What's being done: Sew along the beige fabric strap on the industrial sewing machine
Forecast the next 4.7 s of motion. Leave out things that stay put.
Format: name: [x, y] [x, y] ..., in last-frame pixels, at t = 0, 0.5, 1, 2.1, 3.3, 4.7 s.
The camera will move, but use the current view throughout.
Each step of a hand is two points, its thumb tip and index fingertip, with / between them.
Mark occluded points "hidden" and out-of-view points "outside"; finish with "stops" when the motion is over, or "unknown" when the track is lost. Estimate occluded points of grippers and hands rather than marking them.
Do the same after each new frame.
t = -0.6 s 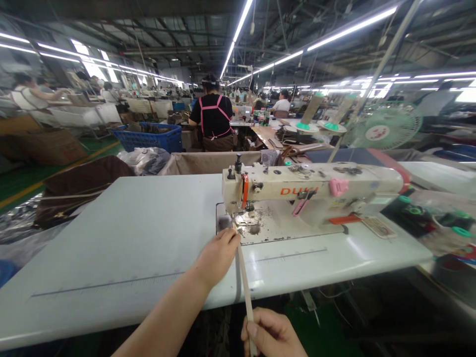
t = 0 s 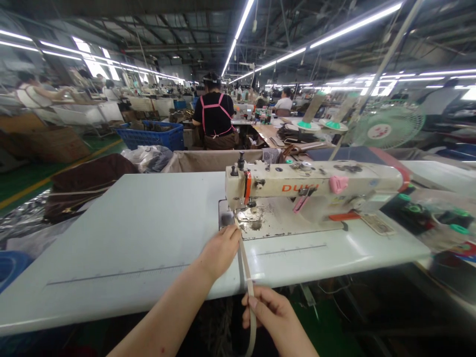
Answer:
right hand: [247, 294]/[242, 303] [252, 309]/[247, 334] [252, 310]/[248, 339] [249, 303]/[244, 316] [251, 310]/[247, 337] [250, 308]/[247, 335]

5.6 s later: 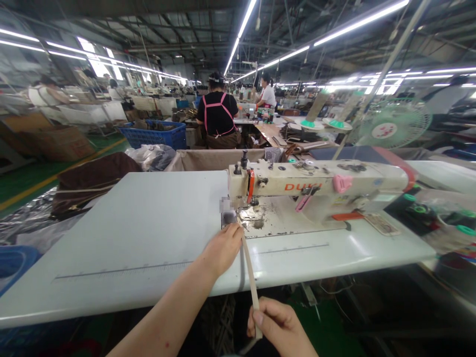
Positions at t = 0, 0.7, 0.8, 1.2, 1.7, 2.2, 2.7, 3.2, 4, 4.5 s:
right hand: [250, 308]/[250, 330] [251, 299]/[247, 317] [251, 301]/[247, 319] [252, 301]/[247, 321] [253, 301]/[250, 327] [249, 310]/[251, 326] [250, 300]/[244, 314] [251, 301]/[248, 321] [252, 302]/[249, 326] [249, 300]/[248, 307]

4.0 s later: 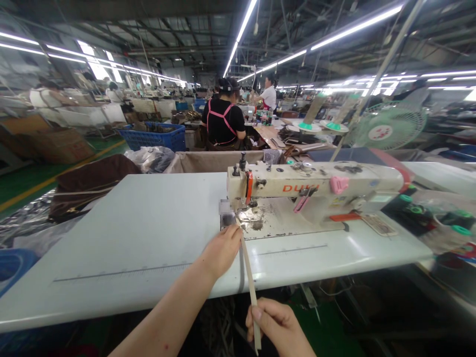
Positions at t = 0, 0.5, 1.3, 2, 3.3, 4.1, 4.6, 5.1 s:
right hand: [251, 303]/[248, 328] [248, 301]/[247, 308] [253, 297]/[249, 325] [252, 312]/[247, 338] [251, 301]/[247, 322] [252, 301]/[249, 322] [248, 303]/[245, 309] [250, 300]/[246, 316]

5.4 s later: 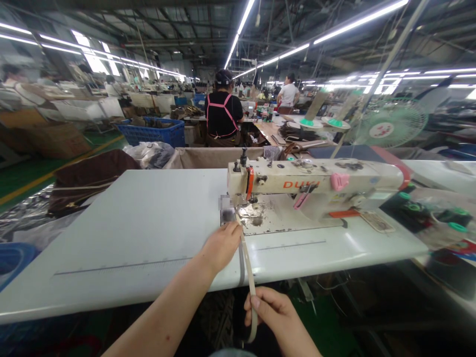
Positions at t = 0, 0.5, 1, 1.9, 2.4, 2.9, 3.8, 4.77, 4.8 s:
right hand: [250, 294]/[245, 309] [251, 293]/[247, 313] [251, 295]/[247, 315] [252, 302]/[248, 316] [254, 311]/[252, 335] [253, 307]/[249, 333] [249, 293]/[245, 311] [251, 302]/[248, 330] [251, 302]/[247, 330]

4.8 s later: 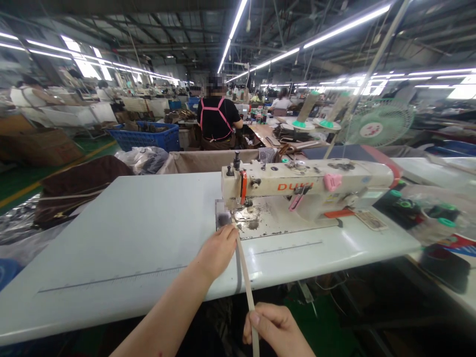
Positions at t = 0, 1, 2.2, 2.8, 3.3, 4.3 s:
right hand: [248, 310]/[245, 340] [244, 297]/[240, 310] [250, 305]/[247, 324] [247, 300]/[243, 306] [248, 303]/[244, 323] [249, 303]/[245, 325]

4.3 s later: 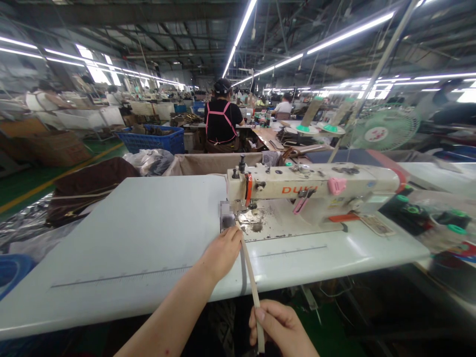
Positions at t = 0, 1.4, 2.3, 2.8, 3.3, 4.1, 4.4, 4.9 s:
right hand: [254, 305]/[250, 327] [253, 304]/[249, 323] [253, 305]/[249, 327] [251, 309]/[251, 327] [250, 296]/[245, 309] [252, 301]/[248, 323] stops

